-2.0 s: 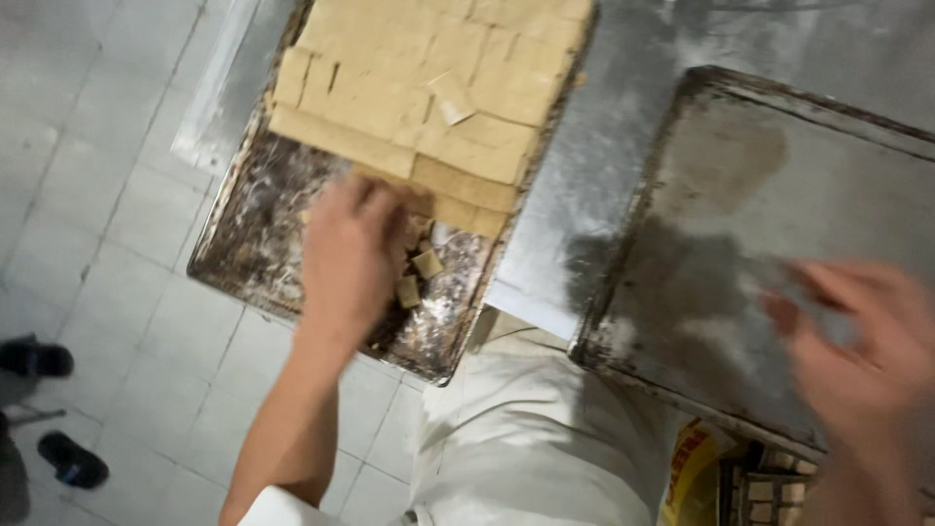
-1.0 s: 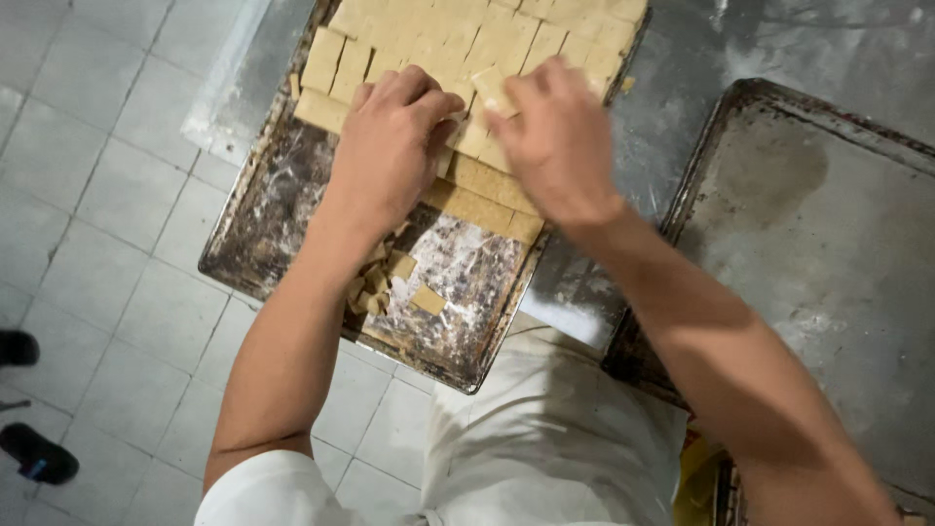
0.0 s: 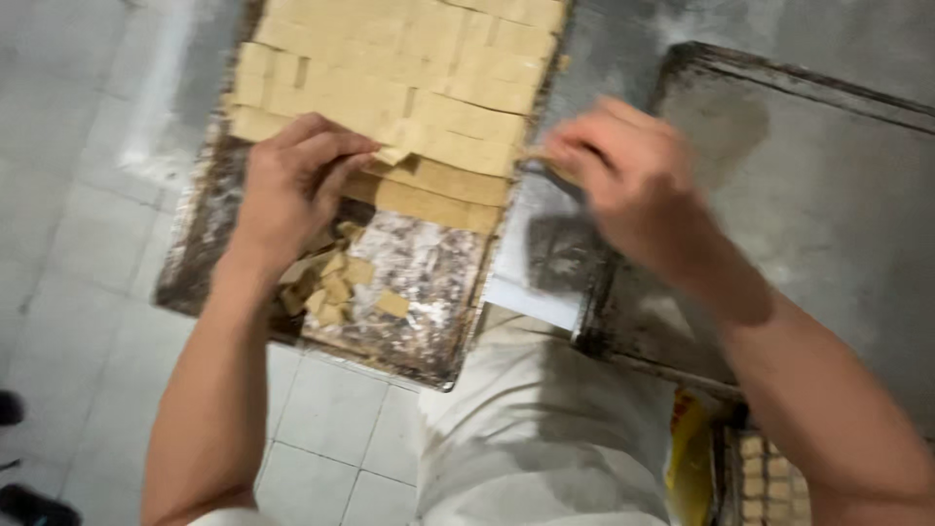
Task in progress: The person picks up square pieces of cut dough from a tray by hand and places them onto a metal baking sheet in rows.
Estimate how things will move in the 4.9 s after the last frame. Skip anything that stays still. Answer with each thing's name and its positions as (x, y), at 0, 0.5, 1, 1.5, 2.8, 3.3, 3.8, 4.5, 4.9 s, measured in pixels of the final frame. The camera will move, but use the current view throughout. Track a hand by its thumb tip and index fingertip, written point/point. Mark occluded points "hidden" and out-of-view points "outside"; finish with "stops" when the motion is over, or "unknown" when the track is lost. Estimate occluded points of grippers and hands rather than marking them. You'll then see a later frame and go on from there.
short floury dough piece: (546, 161) (701, 336) (688, 313) (711, 334) (682, 362) (682, 362) (682, 362) hidden hidden
short dough piece: (387, 155) (647, 327) (626, 317) hidden (639, 333) stops
long tan dough strip: (424, 206) (424, 206) (424, 206) (424, 206) (409, 233) (402, 240) (414, 240) (827, 368) (865, 377)
left hand: (362, 160)/(374, 148) (640, 322)/(653, 314) (645, 324)/(661, 289) (679, 345)/(699, 309) (359, 224)/(371, 198) (353, 229)/(354, 208) (372, 229)/(383, 218) (789, 367)/(791, 362) (823, 360)/(844, 344)
right hand: (565, 148)/(563, 153) (727, 335)/(701, 316) (681, 334)/(688, 297) (703, 360)/(714, 322) (446, 252)/(440, 228) (453, 256)/(455, 241) (453, 249)/(451, 242) (874, 394)/(862, 376) (888, 401)/(903, 362)

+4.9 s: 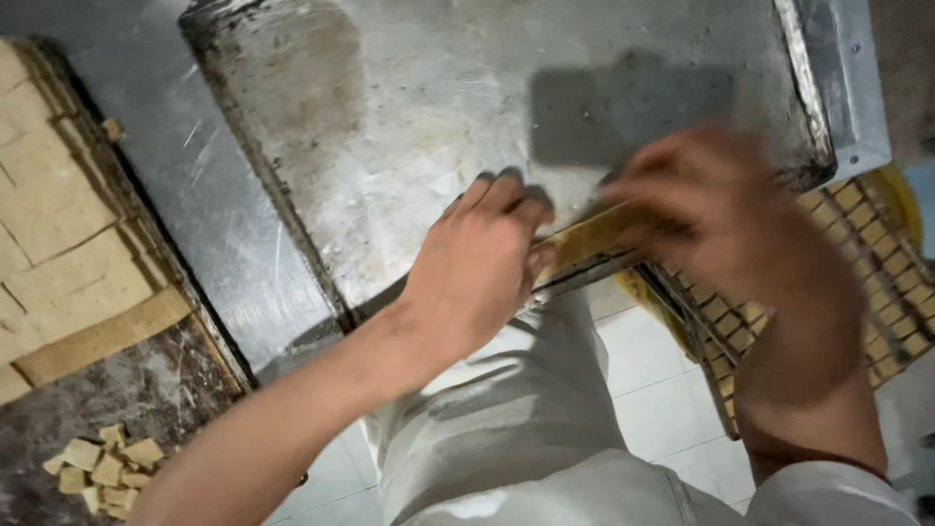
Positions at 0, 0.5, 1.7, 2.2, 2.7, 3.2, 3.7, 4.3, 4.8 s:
long tan dough strip: (596, 232) (609, 232) (677, 206) (690, 198) (637, 197) stops
tan dough strip: (102, 336) (102, 336) (102, 336) (102, 336) (102, 336) (102, 336) (89, 303) (80, 319) (76, 331)
left hand: (532, 257)/(543, 225) (569, 257)/(564, 224) (661, 231)/(664, 189) (673, 221)/(669, 185) (624, 224)/(613, 173) (37, 361)/(7, 313) (11, 364)/outside (31, 373)/(16, 351) (11, 374)/(8, 358)
right hand: (619, 251)/(607, 203) (605, 257)/(592, 216) (685, 231)/(682, 190) (711, 220)/(706, 178) (662, 207)/(656, 152) (239, 339)/(210, 310) (95, 333)/(85, 305) (100, 335)/(82, 322) (104, 324)/(109, 311)

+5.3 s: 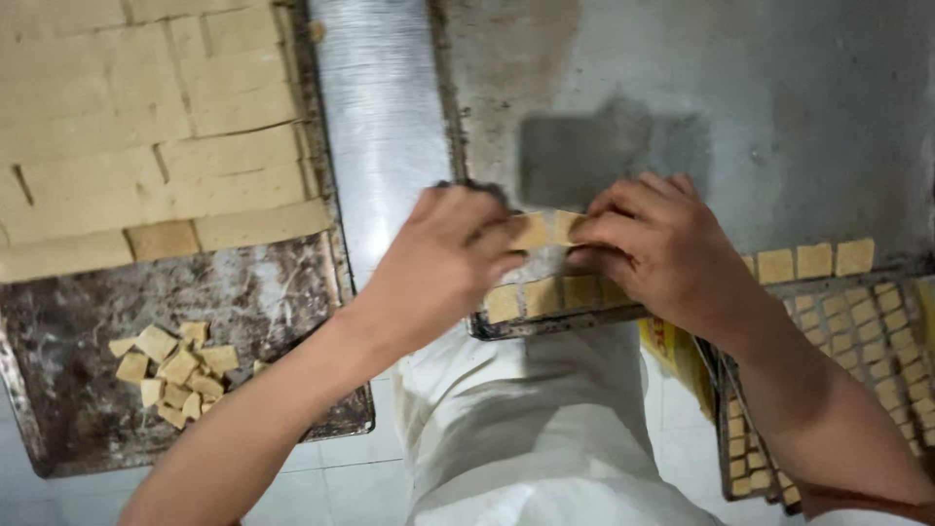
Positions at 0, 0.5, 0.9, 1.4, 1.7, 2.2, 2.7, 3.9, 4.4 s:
tan dough strip: (549, 229) (544, 232) (612, 219) (588, 222) (578, 229) stops
pale dough strip: (64, 256) (64, 256) (64, 256) (64, 256) (64, 256) (102, 227) (90, 256) (588, 178) (574, 169)
left hand: (517, 259)/(521, 218) (523, 250)/(526, 210) (598, 239)/(599, 201) (569, 242)/(574, 204) (364, 216)/(366, 189) (75, 263)/(36, 230) (49, 285)/(39, 266) (554, 180)/(569, 164) (530, 182)/(530, 153)
right hand: (577, 259)/(574, 237) (566, 261)/(562, 211) (630, 239)/(625, 202) (602, 247)/(606, 200) (518, 241)/(513, 184) (123, 286)/(112, 228) (117, 264)/(113, 256) (626, 172)/(632, 152) (579, 194)/(577, 145)

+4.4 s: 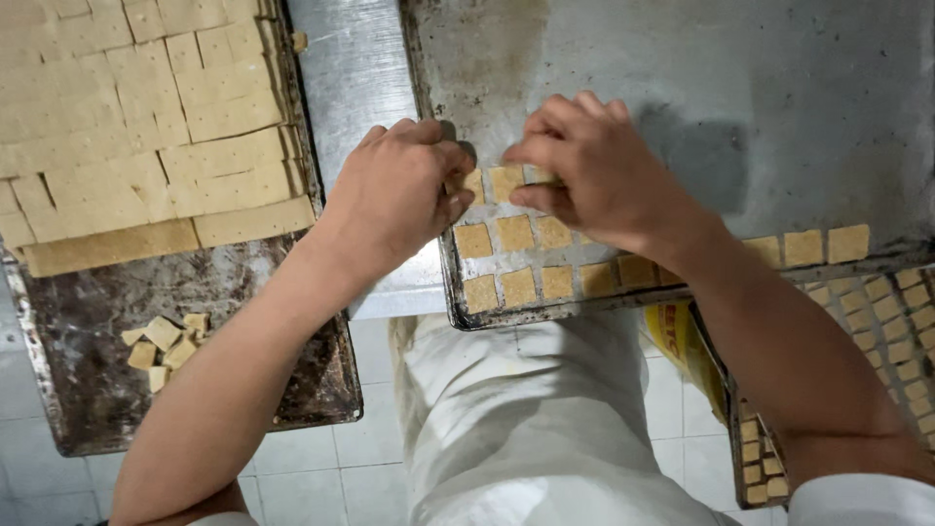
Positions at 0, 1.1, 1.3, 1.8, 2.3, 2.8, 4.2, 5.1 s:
tan dough strip: (112, 247) (112, 247) (112, 247) (128, 272) (129, 273) (108, 274) (251, 210) (491, 139)
left hand: (463, 197)/(462, 169) (123, 258)/(103, 241) (108, 309)/(71, 286) (106, 296)/(93, 277) (99, 286)/(91, 275) (80, 303)/(62, 280) (97, 254)/(108, 243) (471, 140)/(472, 116)
right hand: (511, 206)/(506, 160) (290, 268)/(282, 224) (168, 312)/(155, 266) (146, 286)/(150, 266) (153, 271)/(152, 265) (141, 269)/(117, 258) (218, 202)/(225, 192) (505, 145)/(503, 122)

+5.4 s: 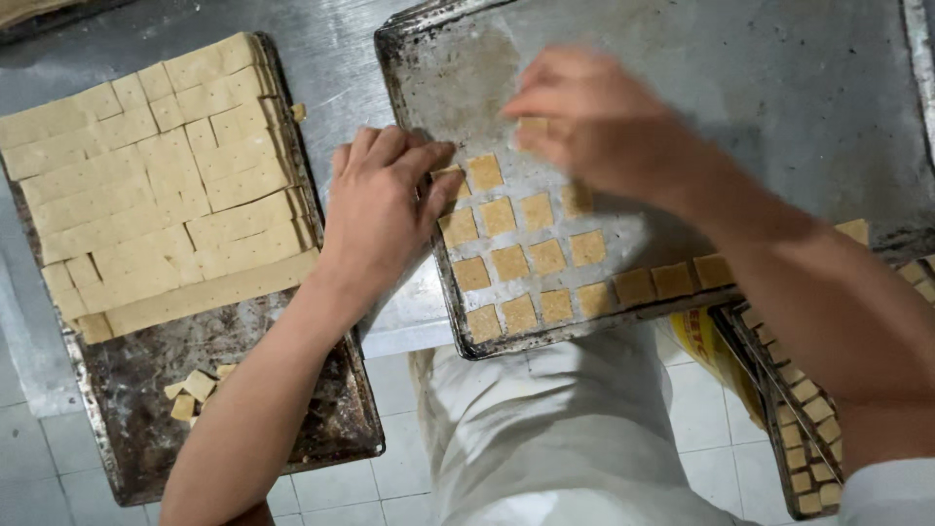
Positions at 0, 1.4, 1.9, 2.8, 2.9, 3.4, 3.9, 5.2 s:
tan dough strip: (532, 134) (474, 172) stops
small dough square: (93, 327) hidden (45, 345) (525, 134) (556, 138) (583, 226) hidden hidden
folded floury dough strip: hidden hidden (160, 309) (160, 309) (160, 309) (160, 309) (160, 309) (213, 283)
folded dough strip: hidden hidden (236, 284) (236, 284) (236, 284) (236, 284) hidden (216, 286)
left hand: (455, 181)/(447, 155) (411, 185)/(394, 150) (66, 346)/(48, 349) (363, 243)/(357, 207) (388, 240)/(381, 206) (513, 261)/(523, 235) (297, 267)/(277, 247) (170, 298)/(172, 293)
right hand: (518, 139)/(514, 119) (546, 126)/(542, 95) (328, 199)/(320, 165) (547, 146)/(552, 132) (573, 161)/(577, 149) (591, 240)/(584, 202) (523, 257)/(503, 216) (218, 276)/(231, 276)

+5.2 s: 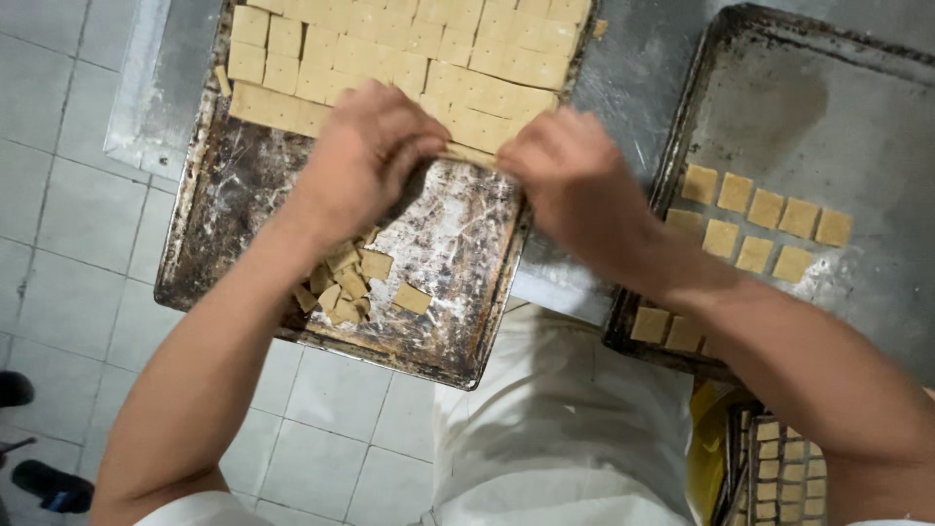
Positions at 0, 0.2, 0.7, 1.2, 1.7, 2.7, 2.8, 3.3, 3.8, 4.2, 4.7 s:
folded floury dough strip: (456, 150) (475, 128) (783, 198) (914, 143) (914, 143) (914, 143) (914, 143) (914, 143) (926, 131) outside outside
folded dough strip: (494, 161) (584, 154) outside outside outside outside outside outside stops
left hand: (440, 144)/(442, 140) (466, 119)/(471, 114) (866, 185)/(850, 177) outside (902, 335)/(911, 329) outside outside outside (909, 143)/(885, 134) outside (917, 297)/(912, 295)
right hand: (502, 152)/(506, 159) (592, 147)/(588, 146) outside outside outside outside outside outside outside outside outside

